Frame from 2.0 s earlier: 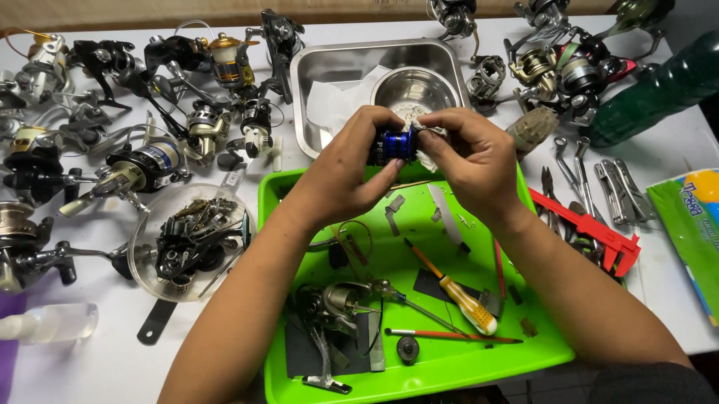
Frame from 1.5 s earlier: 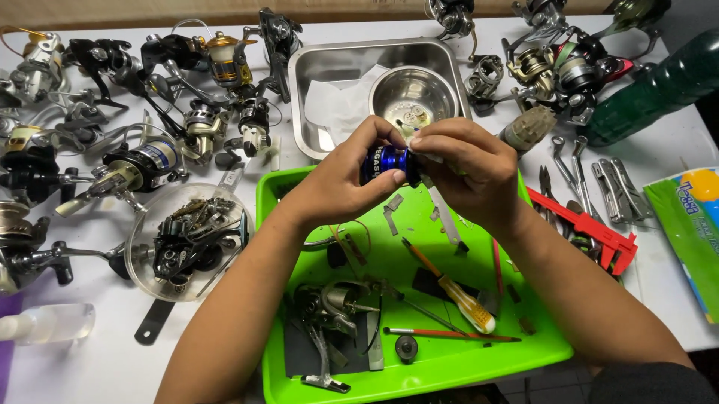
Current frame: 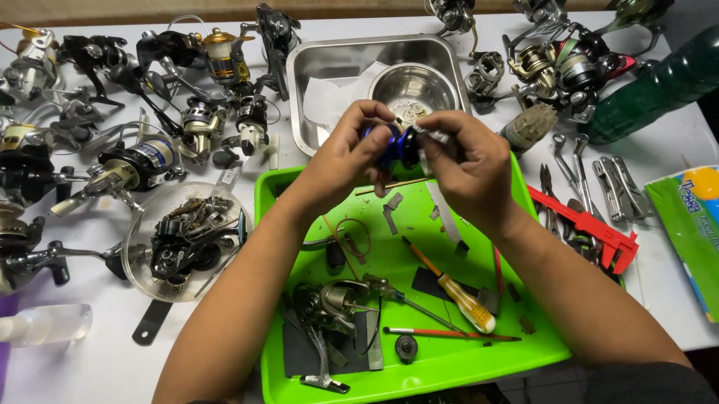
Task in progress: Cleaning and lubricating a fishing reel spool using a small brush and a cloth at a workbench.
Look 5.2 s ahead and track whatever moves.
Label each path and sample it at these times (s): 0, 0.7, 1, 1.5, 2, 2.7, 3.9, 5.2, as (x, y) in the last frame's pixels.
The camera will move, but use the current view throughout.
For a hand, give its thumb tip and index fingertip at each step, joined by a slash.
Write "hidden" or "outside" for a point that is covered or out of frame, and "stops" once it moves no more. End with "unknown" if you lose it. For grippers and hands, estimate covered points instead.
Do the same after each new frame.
blue metal reel spool: (391, 146) (393, 160) (400, 136) (405, 138) (392, 136) (407, 145) (413, 150) (414, 137)
crumpled white cloth: (431, 144) (417, 146) (441, 134) (447, 125) (424, 150) (429, 136) (433, 135) (428, 161)
left hand: (384, 127)/(397, 121) (386, 125)/(397, 161) (403, 152)/(393, 121) (415, 162)/(413, 112) (396, 156)/(406, 113) (409, 161)/(426, 139) (412, 170)/(424, 144) (417, 164)/(411, 110)
right hand: (425, 139)/(421, 131) (409, 146)/(402, 141) (434, 129)/(429, 117) (445, 113)/(445, 98) (423, 141)/(417, 125) (444, 122)/(421, 108) (440, 123)/(412, 112) (435, 151)/(418, 98)

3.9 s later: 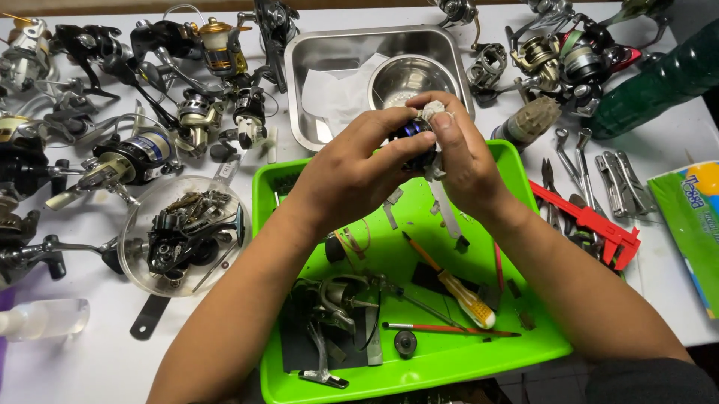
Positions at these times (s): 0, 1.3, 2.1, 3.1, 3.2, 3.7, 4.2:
blue metal reel spool: (413, 144) (415, 130) (403, 120) (405, 134) (406, 136) (411, 140) (410, 133)
crumpled white cloth: (434, 129) (429, 155) (429, 145) (428, 165) (426, 167) (437, 163) (436, 153)
left hand: (412, 164)/(425, 138) (418, 158)/(412, 103) (383, 105)/(397, 124) (385, 112)/(410, 135) (388, 116)/(410, 133) (387, 124)/(409, 138) (410, 141)/(417, 105)
right hand: (442, 116)/(413, 105) (436, 145)/(419, 90) (424, 140)/(437, 93) (419, 161)/(427, 92) (416, 161)/(424, 101) (405, 161)/(425, 110) (415, 152)/(432, 114)

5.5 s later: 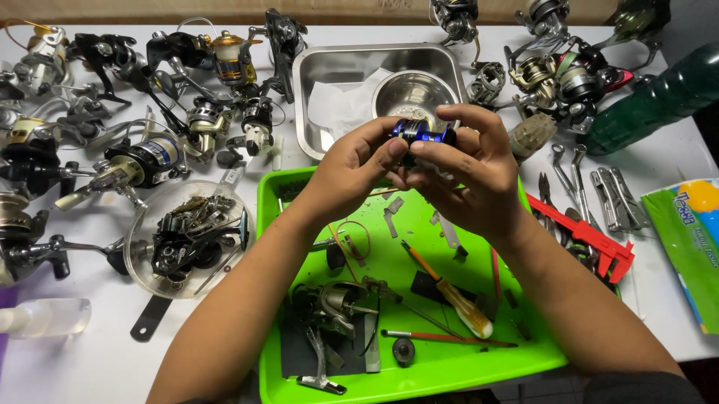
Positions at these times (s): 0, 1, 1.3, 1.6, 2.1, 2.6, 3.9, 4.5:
blue metal reel spool: (422, 137) (420, 140) (419, 133) (424, 145) (418, 144) (419, 157) (385, 134) (387, 147)
crumpled white cloth: (436, 172) (445, 165) (441, 165) (443, 163) (445, 166) (440, 163) (455, 158) (409, 149)
left hand: (400, 143)/(417, 125) (417, 169)/(415, 101) (412, 157)/(412, 109) (420, 170)/(417, 113) (419, 171)/(416, 121) (414, 173)/(433, 133) (374, 130)/(379, 84) (383, 136)/(395, 109)
right hand: (411, 172)/(416, 146) (429, 155)/(439, 134) (424, 155)/(430, 134) (432, 156)/(442, 121) (428, 156)/(430, 135) (443, 123)/(426, 108) (465, 112)/(459, 101) (403, 153)/(413, 126)

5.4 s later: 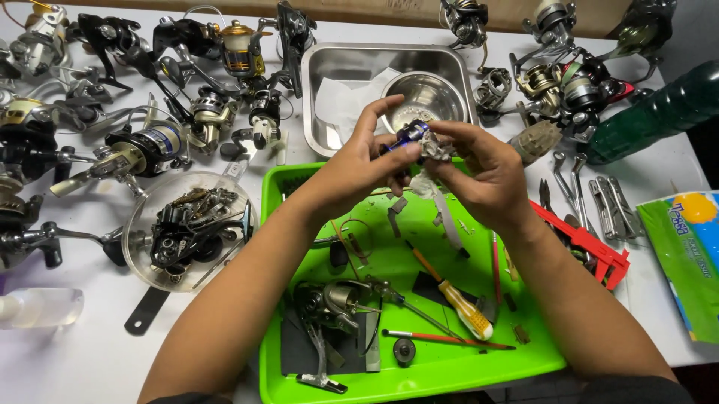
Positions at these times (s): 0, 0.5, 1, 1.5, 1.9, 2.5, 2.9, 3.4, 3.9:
blue metal reel spool: (406, 140) (405, 145) (404, 150) (401, 153) (404, 134) (393, 141) (395, 145) (398, 152) (401, 154)
crumpled white cloth: (433, 157) (416, 169) (403, 172) (440, 154) (432, 149) (412, 168) (410, 176) (416, 163) (421, 161)
left hand: (416, 157)/(402, 105) (409, 135)/(403, 99) (393, 128)/(399, 95) (394, 125)/(397, 91) (411, 133)/(397, 97) (403, 132)/(397, 123) (402, 133)/(391, 132) (399, 132)/(392, 134) (406, 140)/(400, 133)
right hand: (428, 167)/(430, 134) (410, 160)/(405, 139) (407, 174)/(398, 154) (440, 137)/(430, 121) (434, 146)/(441, 108) (414, 170)/(417, 144) (412, 168)/(413, 149) (410, 152)/(410, 140) (417, 142)/(416, 135)

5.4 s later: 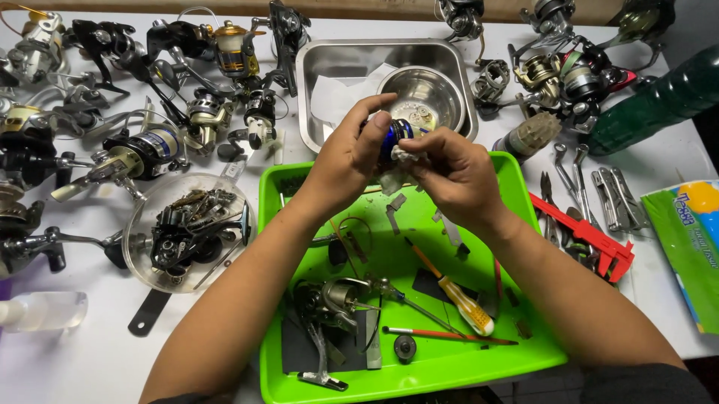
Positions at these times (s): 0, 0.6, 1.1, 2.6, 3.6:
blue metal reel spool: (394, 140) (397, 158) (396, 145) (354, 125) (304, 106)
crumpled white cloth: (401, 165) (419, 149) (428, 150) (442, 200) (345, 104)
left hand: (386, 114)/(394, 93) (421, 174)/(406, 88) (423, 186)/(400, 88) (323, 93)/(368, 113) (262, 102)/(302, 105)
right hand: (410, 162)/(407, 144) (419, 144)/(419, 131) (426, 153)/(432, 142) (434, 210)/(416, 200) (342, 61)/(351, 64)

